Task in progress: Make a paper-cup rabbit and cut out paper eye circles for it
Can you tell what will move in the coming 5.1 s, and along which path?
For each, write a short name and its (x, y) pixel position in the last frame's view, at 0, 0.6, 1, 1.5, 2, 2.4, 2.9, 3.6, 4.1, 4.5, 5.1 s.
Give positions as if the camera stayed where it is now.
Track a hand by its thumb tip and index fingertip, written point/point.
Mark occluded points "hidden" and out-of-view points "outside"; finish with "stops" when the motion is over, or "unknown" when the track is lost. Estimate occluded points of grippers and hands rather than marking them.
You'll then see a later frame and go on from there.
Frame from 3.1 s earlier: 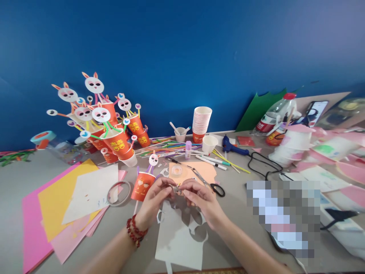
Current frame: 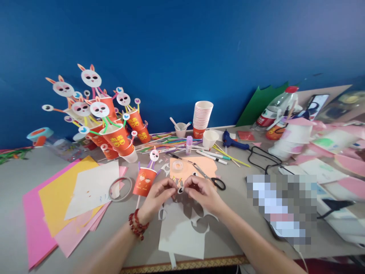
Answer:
left hand: (177, 189)/(178, 191) (179, 188)/(177, 194) (181, 191)/(180, 195) (176, 187)/(174, 190) (176, 192)/(176, 195) (175, 192)/(176, 195) (178, 192)/(179, 196) stops

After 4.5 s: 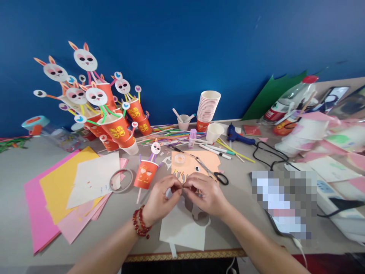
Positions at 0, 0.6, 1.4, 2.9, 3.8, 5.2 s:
red paper-cup rabbit with purple arms: (146, 173) (146, 173) (146, 173) (146, 173) (146, 173) (173, 202)
white paper circle with black heart: (182, 186) (183, 186) (179, 179) (186, 186) (192, 177) (182, 175)
left hand: (180, 189)/(180, 194) (180, 189)/(180, 194) (178, 181)/(175, 183) (186, 188)/(182, 191) (176, 178)/(176, 184) (167, 178)/(170, 179)
right hand: (186, 188)/(185, 191) (188, 187)/(186, 193) (189, 184)/(191, 188) (188, 184)/(190, 185) (194, 174)/(197, 179) (190, 173)/(191, 178)

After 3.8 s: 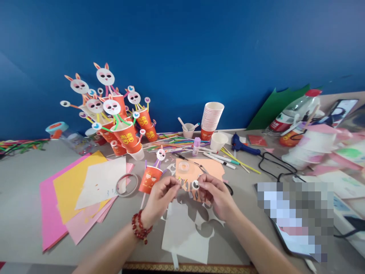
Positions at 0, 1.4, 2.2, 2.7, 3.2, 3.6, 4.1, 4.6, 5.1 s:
red paper-cup rabbit with purple arms: (151, 179) (176, 208) (171, 205) (171, 206) (170, 206) (169, 206) (170, 207) (169, 205) (167, 201)
white paper circle with black heart: (196, 184) (186, 181) (168, 175) (167, 176) (167, 176) (165, 177) (165, 178) (165, 177) (157, 173)
left hand: (180, 184)/(179, 190) (172, 184)/(174, 185) (168, 181)/(170, 181) (167, 181)/(169, 181) (167, 181)/(168, 181) (166, 181)/(167, 182) (166, 181)/(167, 184) (165, 180)/(166, 183) (159, 176)/(161, 178)
right hand: (198, 182)/(200, 186) (193, 179)/(195, 184) (174, 169)/(173, 172) (172, 170)/(172, 173) (170, 171)/(171, 173) (169, 172)/(170, 174) (168, 173)/(170, 176) (169, 164)/(170, 168) (195, 167)/(195, 161)

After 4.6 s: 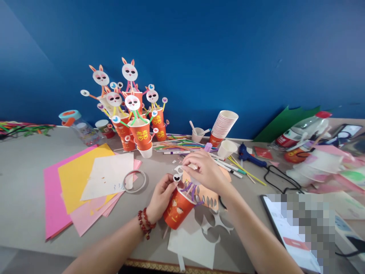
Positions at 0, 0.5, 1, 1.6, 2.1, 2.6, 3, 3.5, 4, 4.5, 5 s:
red paper-cup rabbit with purple arms: (180, 207) (178, 202) (179, 201) (182, 202) (183, 203) (183, 203) (184, 204) (185, 204) (185, 204) (185, 204) (187, 202)
white paper circle with black heart: (177, 178) (170, 174) (168, 173) (173, 174) stops
left hand: (178, 181)/(177, 185) (172, 176)/(172, 178) (170, 177)/(173, 177) (173, 179)/(176, 178) (174, 179)/(177, 178) (175, 179)/(177, 179) (174, 180)/(175, 180) (175, 179)/(177, 180) (174, 179)/(175, 180) (174, 180)/(175, 180) (174, 178)/(172, 174)
right hand: (184, 166)/(185, 169) (212, 172)/(212, 166) (183, 202)/(188, 182) (185, 204)/(188, 185) (187, 204)/(189, 184) (187, 204)/(189, 185) (188, 204)/(189, 185) (189, 203)/(188, 186) (190, 201)/(188, 186) (190, 202)/(190, 187) (191, 200)/(191, 185)

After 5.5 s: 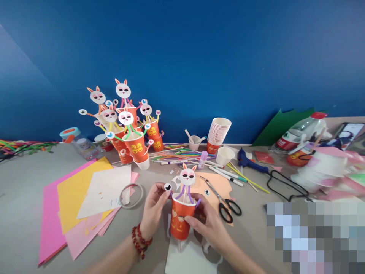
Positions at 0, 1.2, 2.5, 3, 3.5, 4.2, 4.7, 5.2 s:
red paper-cup rabbit with purple arms: (182, 217) (184, 215) hidden hidden (259, 267) (155, 201) (153, 199) (158, 190)
white paper circle with black heart: (167, 186) (166, 187) hidden (204, 188) stops
right hand: (186, 214)/(187, 197) (186, 214)/(187, 197) outside/(196, 213) (200, 273)/(196, 214) (193, 234)/(196, 198) (210, 187)/(208, 188) (210, 186)/(204, 186) (211, 187)/(205, 185)

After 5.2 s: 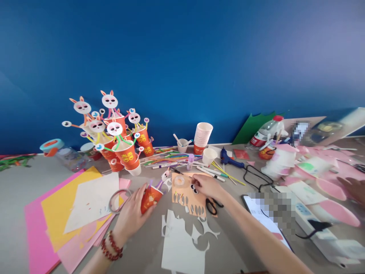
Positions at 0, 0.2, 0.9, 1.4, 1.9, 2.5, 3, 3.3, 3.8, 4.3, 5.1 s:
red paper-cup rabbit with purple arms: (151, 198) (148, 192) (149, 188) (156, 188) stops
white paper circle with black heart: (193, 186) (193, 186) (193, 187) (183, 196) (185, 196) (213, 176) (218, 175) (204, 178) (185, 178) stops
white paper circle with black heart: (196, 190) (196, 190) (196, 191) (184, 202) (185, 202) (189, 188) (191, 178) (182, 175) (179, 175) stops
left hand: (152, 203)/(147, 184) (148, 199)/(140, 180) (144, 195)/(139, 179) (181, 204)/(181, 205) (183, 202)/(181, 206) (185, 187)/(186, 191) (186, 175)/(187, 177) (179, 171)/(180, 174) (176, 172)/(176, 175) stops
right hand: (198, 186)/(194, 184) (198, 186)/(194, 185) (198, 185)/(196, 185) (184, 191)/(188, 193) (186, 192)/(190, 195) (217, 178)/(215, 177) (221, 174)/(219, 173) (207, 178)/(205, 177) (187, 177)/(186, 175) stops

